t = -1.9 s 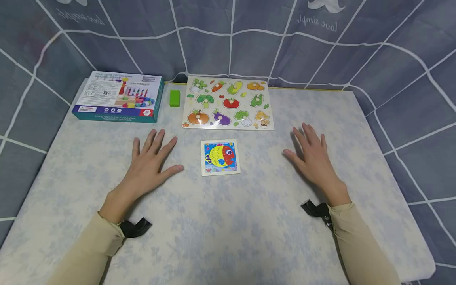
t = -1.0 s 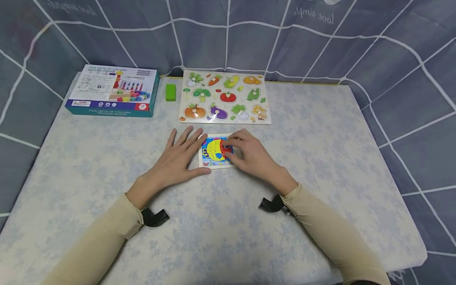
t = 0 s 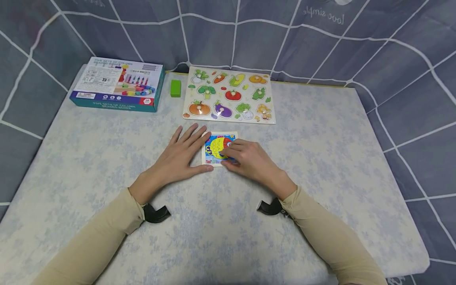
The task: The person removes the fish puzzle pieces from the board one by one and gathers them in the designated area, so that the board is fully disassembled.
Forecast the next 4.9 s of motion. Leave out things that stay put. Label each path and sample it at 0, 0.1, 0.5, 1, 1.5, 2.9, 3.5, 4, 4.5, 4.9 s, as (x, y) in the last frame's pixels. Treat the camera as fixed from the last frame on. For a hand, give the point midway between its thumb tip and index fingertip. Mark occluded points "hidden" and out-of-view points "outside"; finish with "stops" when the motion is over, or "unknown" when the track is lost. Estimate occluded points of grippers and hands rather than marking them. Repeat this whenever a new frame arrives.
right hand: (219, 159) (219, 160) (220, 160) (221, 158) (221, 158) (227, 156) (230, 154) (226, 144) (224, 143) (218, 140)

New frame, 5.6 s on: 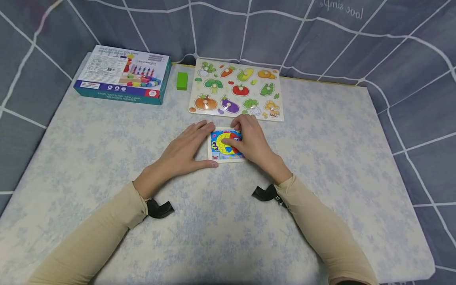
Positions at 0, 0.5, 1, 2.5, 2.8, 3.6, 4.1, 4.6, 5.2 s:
blue and red corner puzzle piece: (235, 135) (236, 135) (236, 134) (296, 133) stops
right hand: (225, 134) (225, 135) (226, 133) (293, 130) (293, 133) (245, 128) (228, 136) stops

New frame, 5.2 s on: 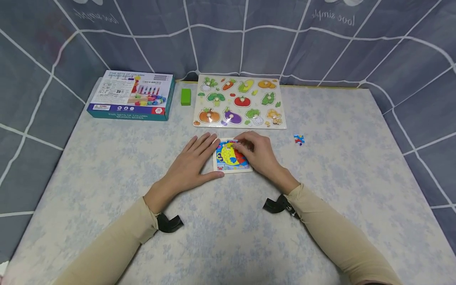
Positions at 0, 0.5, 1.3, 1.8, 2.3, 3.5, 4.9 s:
yellow, red and blue edge puzzle piece: (232, 143) (251, 137) (280, 139) stops
right hand: (231, 143) (251, 135) (278, 139) (279, 138) (271, 137) (222, 150) (223, 150)

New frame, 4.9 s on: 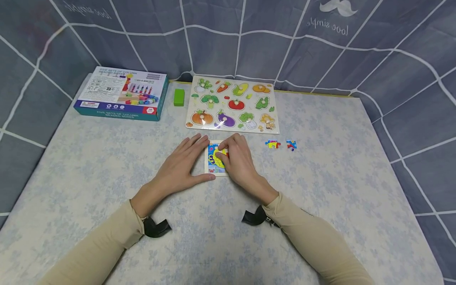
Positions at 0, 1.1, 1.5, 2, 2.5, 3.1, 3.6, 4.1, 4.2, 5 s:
blue and yellow corner puzzle piece: (214, 148) (212, 147) (214, 145) (249, 144) (252, 146) (256, 145) stops
right hand: (216, 152) (212, 147) (215, 144) (249, 144) (248, 144) (251, 144) (231, 152) (221, 159) stops

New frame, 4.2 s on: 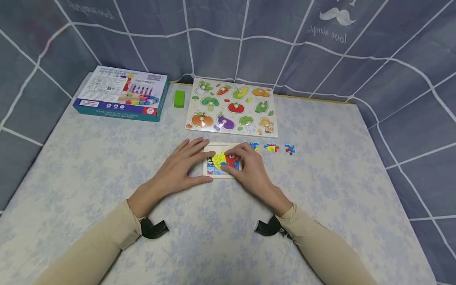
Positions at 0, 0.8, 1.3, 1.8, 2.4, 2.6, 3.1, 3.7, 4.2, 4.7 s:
yellow fish-body puzzle piece: (222, 159) (223, 159) (225, 158) (266, 163) (273, 163) stops
right hand: (221, 162) (221, 161) (226, 157) (267, 160) (271, 165) (271, 164) (266, 159) (217, 157) (212, 160) (213, 158)

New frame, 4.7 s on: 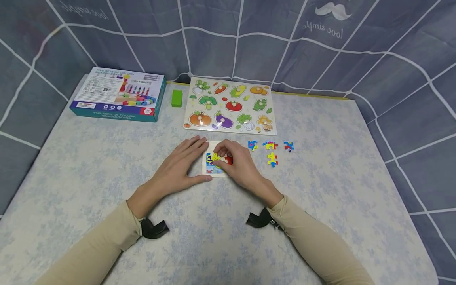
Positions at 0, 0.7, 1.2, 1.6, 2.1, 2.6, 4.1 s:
striped fish-tail puzzle piece: (212, 158) (215, 155) (213, 157) (234, 151) (255, 160) (255, 160) hidden
right hand: (211, 157) (213, 156) (212, 158) (233, 152) (255, 159) (254, 162) (234, 157)

